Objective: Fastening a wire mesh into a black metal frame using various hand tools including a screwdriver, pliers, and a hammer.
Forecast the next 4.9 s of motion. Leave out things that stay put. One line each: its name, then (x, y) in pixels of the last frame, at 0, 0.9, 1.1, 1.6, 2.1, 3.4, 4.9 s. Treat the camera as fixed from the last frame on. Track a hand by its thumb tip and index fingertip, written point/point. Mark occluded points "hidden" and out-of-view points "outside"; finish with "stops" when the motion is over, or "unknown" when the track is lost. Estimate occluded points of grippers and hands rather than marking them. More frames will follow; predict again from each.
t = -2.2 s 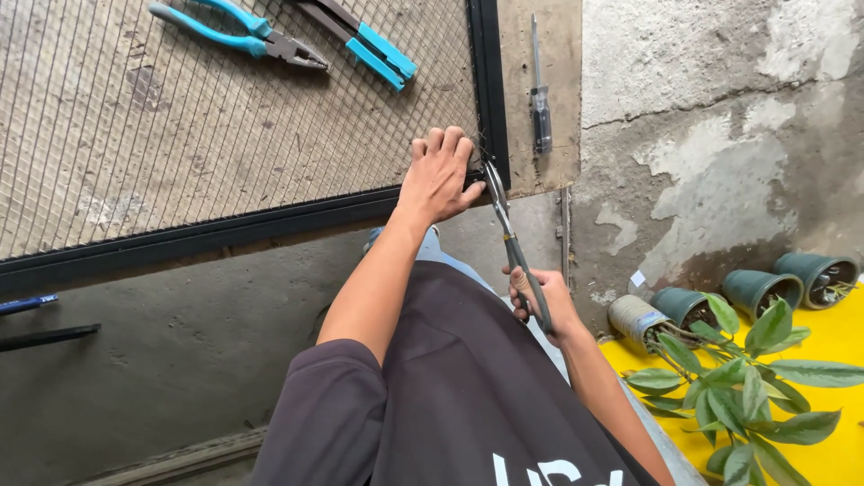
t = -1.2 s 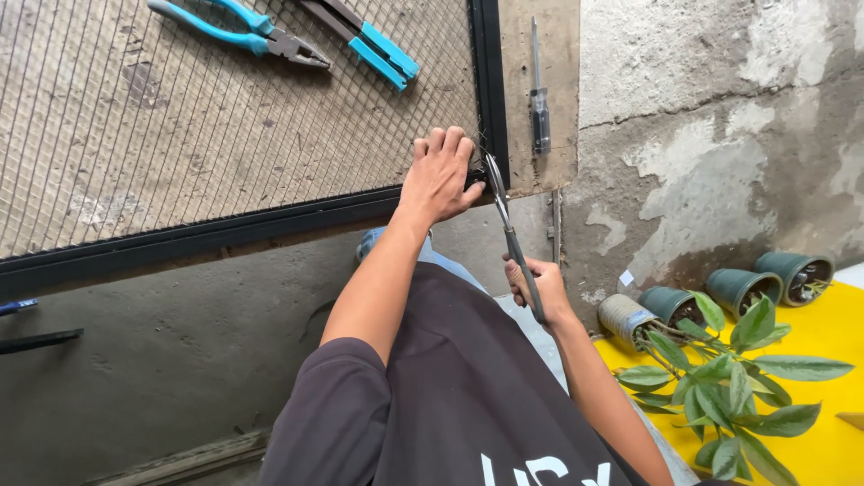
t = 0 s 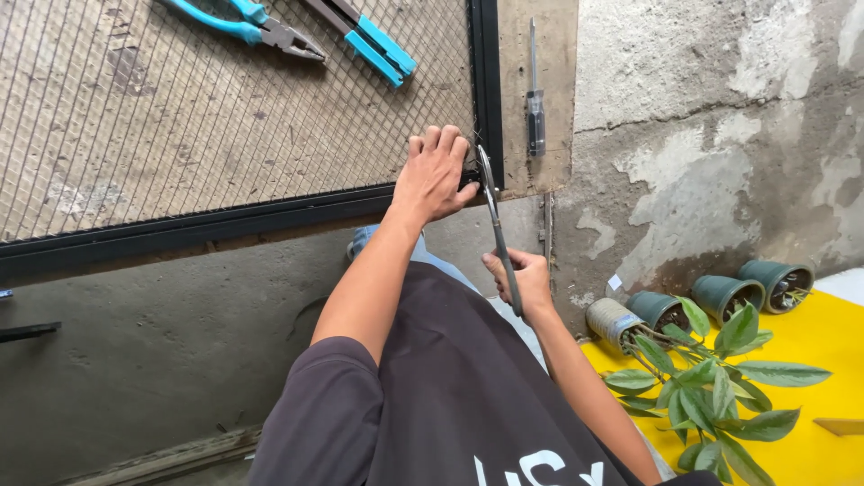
gray-handled tin snips: (498, 232) (497, 217) (497, 217) (493, 216) (560, 240) outside outside
clear-handled screwdriver: (535, 93) (535, 93) (535, 93) (535, 93) (535, 93) (560, 81) (539, 123)
left hand: (475, 189)/(460, 155) (475, 190)/(459, 155) (475, 191)/(459, 154) (475, 189)/(460, 153) (468, 167)/(469, 131) (482, 160)/(464, 132) (484, 147)/(475, 117)
right hand: (483, 257)/(489, 267) (489, 235)/(482, 244) (490, 235)/(484, 244) (477, 240)/(479, 248) (536, 267)/(541, 267) (550, 115)/(558, 68) (555, 131)/(542, 127)

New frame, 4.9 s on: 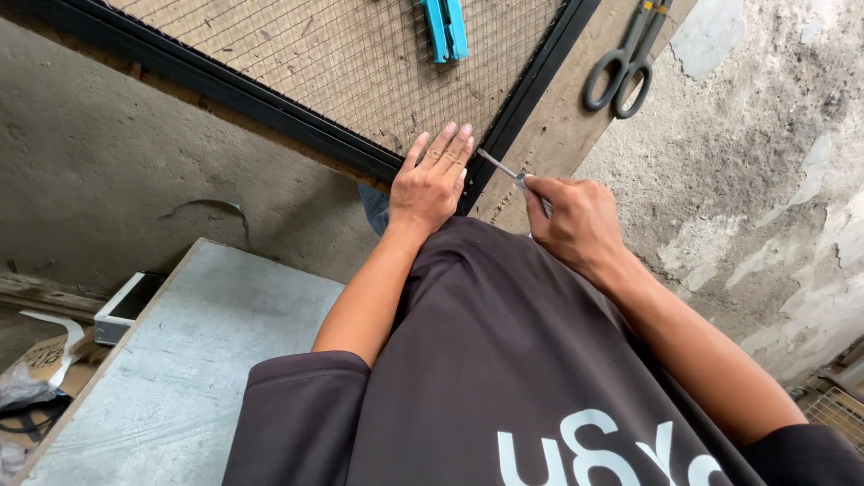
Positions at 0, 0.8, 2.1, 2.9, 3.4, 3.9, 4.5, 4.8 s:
clear-handled screwdriver: (522, 181) (499, 173) (530, 163) (518, 158) (528, 153) (537, 171) (520, 194) (509, 190)
left hand: (465, 168)/(474, 137) (465, 168)/(475, 139) (464, 169)/(474, 139) (466, 166)/(481, 145) (457, 165)/(469, 145) (458, 160)/(466, 146) (467, 165)/(467, 164) (467, 165)/(467, 165)
right hand: (529, 197)/(522, 186) (504, 199)/(516, 201) (544, 185)/(536, 164) (529, 182)/(519, 174) (545, 159)/(542, 166) (549, 189)/(544, 162) (521, 208)/(525, 203) (516, 208)/(524, 208)

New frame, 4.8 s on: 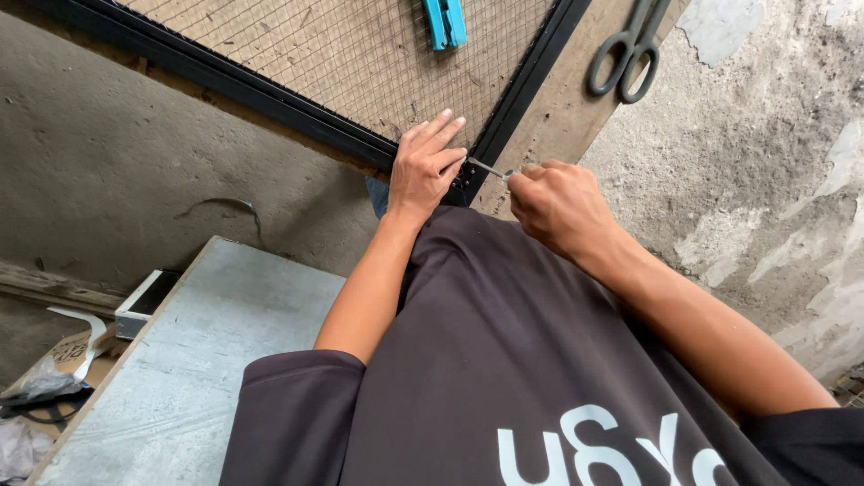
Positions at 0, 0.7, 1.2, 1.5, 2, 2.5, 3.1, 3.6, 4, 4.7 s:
clear-handled screwdriver: (508, 177) (517, 182) (502, 188) (482, 174) (491, 178) (493, 179) (487, 180) (510, 185) (501, 200) (500, 206)
left hand: (467, 154)/(467, 154) (463, 171)/(463, 162) (461, 169)/(459, 169) (461, 168)/(459, 168) (457, 172)/(456, 169) (452, 145)/(456, 136) (449, 143)/(457, 123) (441, 167)/(449, 165) (433, 154)/(447, 155) (441, 179)/(452, 172)
right hand: (515, 195)/(524, 195) (523, 200)/(530, 194) (509, 207)/(518, 202) (500, 180)/(503, 179) (508, 192)/(517, 194) (509, 191)/(518, 196) (505, 193)/(511, 195) (518, 196)/(517, 194) (510, 206)/(504, 200) (507, 208)/(507, 215)

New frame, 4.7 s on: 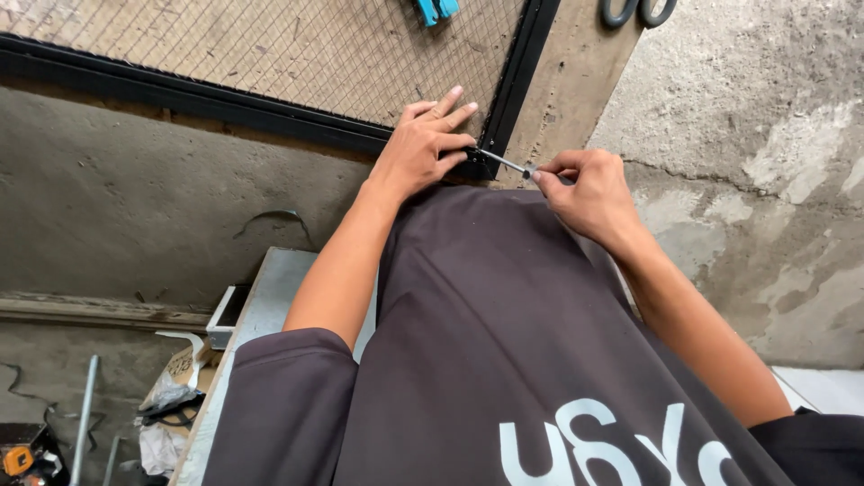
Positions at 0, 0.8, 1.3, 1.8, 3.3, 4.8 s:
clear-handled screwdriver: (529, 173) (525, 178) (580, 176) (574, 172) outside (642, 64)
left hand: (465, 156)/(475, 146) (453, 179)/(474, 145) (384, 114)/(339, 73) (450, 169)/(447, 159) outside outside
right hand: (537, 173)/(539, 180) (536, 183)/(533, 171) (585, 182)/(589, 175) (569, 187)/(573, 165) outside (642, 75)/(636, 73)

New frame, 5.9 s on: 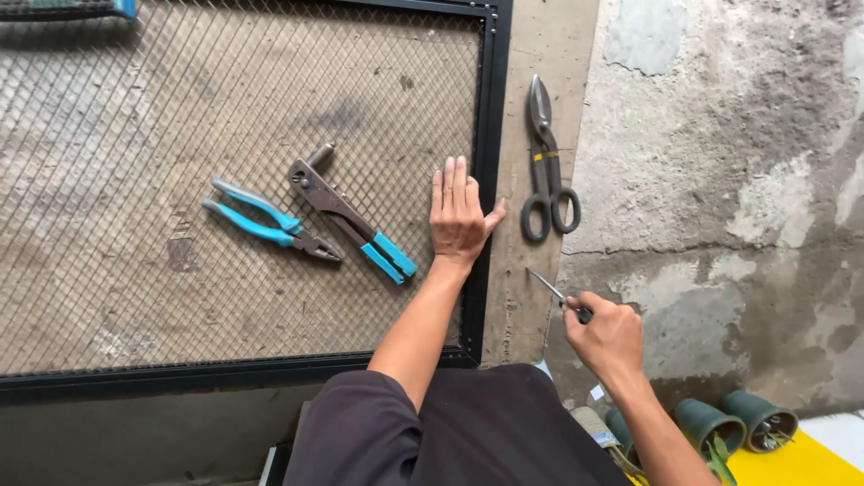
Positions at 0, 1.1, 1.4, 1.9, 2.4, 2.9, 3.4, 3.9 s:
clear-handled screwdriver: (567, 301) (563, 285) (564, 278) (579, 288) (510, 344) (501, 356) stops
blue-handled pliers: (286, 232) (286, 232) (286, 232) (286, 232) (286, 232) (281, 251) (275, 271) (298, 236)
blue-handled rivet gun: (350, 221) (350, 221) (350, 221) (350, 221) (350, 221) (343, 229) (291, 208) (295, 257)
left hand: (503, 196)/(468, 175) (473, 350)/(470, 313) (441, 375)/(436, 344) (377, 333)/(370, 302) (285, 253)/(317, 194) (309, 254)/(322, 205) (291, 231)/(267, 212) (305, 310)/(276, 245)
right hand: (566, 310)/(569, 309) (577, 292)/(568, 282) (572, 280)/(568, 272) (578, 296)/(585, 286) (511, 352)/(512, 339) (496, 362)/(500, 357) (497, 364)/(501, 357) (501, 359)/(507, 350)

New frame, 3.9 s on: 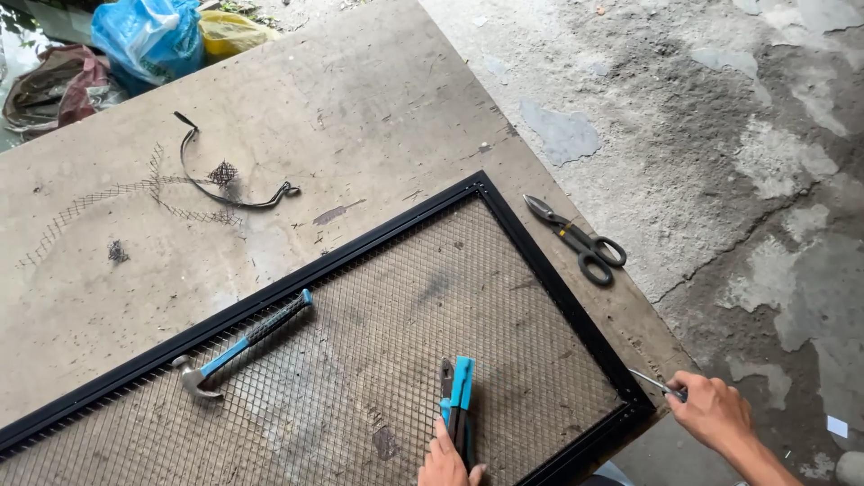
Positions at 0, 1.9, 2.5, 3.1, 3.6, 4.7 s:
gray-handled tin snips: (574, 239) (574, 239) (574, 239) (574, 239) (574, 239) (589, 252)
blue-handled pliers: (448, 405) (357, 201) stops
blue-handled rivet gun: (458, 418) (311, 178) stops
blue and black claw hammer: (244, 344) (244, 344) (257, 343) (277, 297) (294, 231) (294, 231)
left hand: (489, 467)/(438, 420) (293, 371)/(268, 354) (282, 349)/(240, 333) (272, 307)/(269, 296) (416, 217)/(416, 190) (586, 257)/(603, 246)

